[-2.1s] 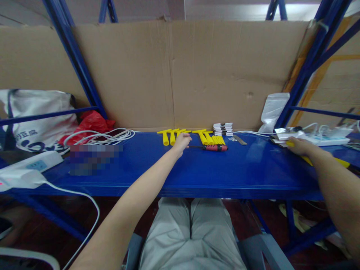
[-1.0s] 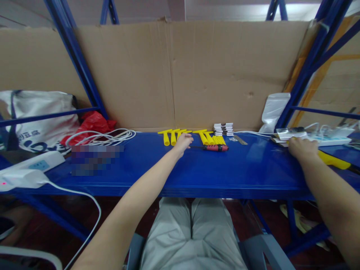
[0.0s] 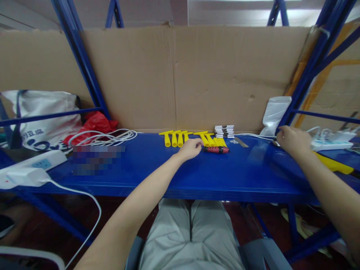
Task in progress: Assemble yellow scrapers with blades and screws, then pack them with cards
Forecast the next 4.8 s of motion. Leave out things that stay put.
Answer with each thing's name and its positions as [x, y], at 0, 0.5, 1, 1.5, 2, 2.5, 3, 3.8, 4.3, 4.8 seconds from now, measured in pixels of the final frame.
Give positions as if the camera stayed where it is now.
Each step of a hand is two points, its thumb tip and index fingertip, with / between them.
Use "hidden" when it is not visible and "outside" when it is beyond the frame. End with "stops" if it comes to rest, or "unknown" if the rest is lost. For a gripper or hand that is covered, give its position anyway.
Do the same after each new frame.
yellow T-shaped scraper handle: [186, 137] [186, 137] [186, 137] [186, 137] [184, 135] [184, 134] [220, 132] [196, 136] [197, 143] [197, 143]
left hand: [198, 146]/[204, 147] [191, 146]/[194, 142] [188, 146]/[190, 145] [190, 142]/[190, 135] [185, 139]/[185, 135] [186, 134]/[187, 129] [209, 144]/[213, 135] [195, 140]/[194, 135] [198, 146]/[195, 144] [198, 146]/[196, 144]
right hand: [279, 130]/[280, 132] [227, 118]/[226, 120] [210, 139]/[207, 138] [209, 141]/[205, 139] [207, 142]/[203, 142] [205, 141]/[202, 137] [233, 117]/[227, 119] [203, 142]/[201, 137] [238, 139]/[246, 141] [246, 133]/[244, 134]

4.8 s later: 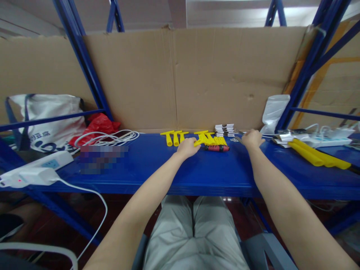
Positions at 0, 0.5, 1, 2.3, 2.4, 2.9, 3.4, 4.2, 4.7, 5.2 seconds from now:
yellow T-shaped scraper handle: [198, 142] [198, 142] [199, 141] [205, 143] stops
metal scraper blade: [241, 135] [203, 139] [206, 136] [213, 140] [215, 142] [215, 143] [210, 139] [211, 141] stops
yellow blade clamp plate: [224, 140] [224, 140] [224, 140] [224, 140] [224, 140] [224, 140] [224, 140] [226, 139] [235, 134] [222, 133]
left hand: [199, 145]/[197, 143] [199, 145]/[197, 143] [199, 144]/[197, 135] [203, 147]/[211, 141] [205, 148]/[213, 142] [206, 148]/[213, 141] [202, 146]/[207, 138] stops
right hand: [246, 132]/[244, 132] [208, 139]/[212, 140] [209, 142]/[214, 144] [210, 137]/[208, 138] [209, 136]/[208, 138] [209, 135]/[210, 139] [227, 141]/[225, 142] [229, 142]/[229, 142] [237, 126]/[234, 127] [219, 133]/[218, 129]

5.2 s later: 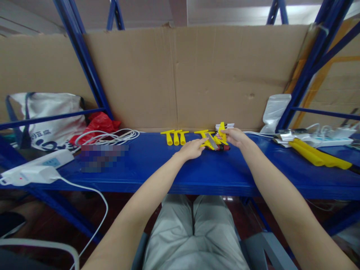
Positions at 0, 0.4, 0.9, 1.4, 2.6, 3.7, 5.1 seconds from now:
yellow blade clamp plate: [222, 132] [217, 129] [208, 137] stops
left hand: [203, 147]/[208, 138] [201, 145]/[202, 134] [202, 146]/[202, 133] [202, 146]/[202, 133] [202, 145]/[204, 139] stops
right hand: [219, 132]/[219, 128] [217, 129]/[216, 129] [204, 135]/[211, 138] [206, 136]/[211, 138] [207, 136]/[210, 132] [239, 139]/[239, 136] [234, 141]/[231, 139]

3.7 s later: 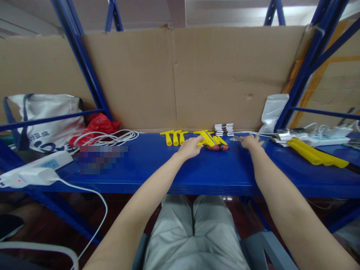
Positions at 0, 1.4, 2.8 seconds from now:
right hand: [238, 139]/[238, 136] [233, 141]/[230, 139] [226, 139]/[226, 140]

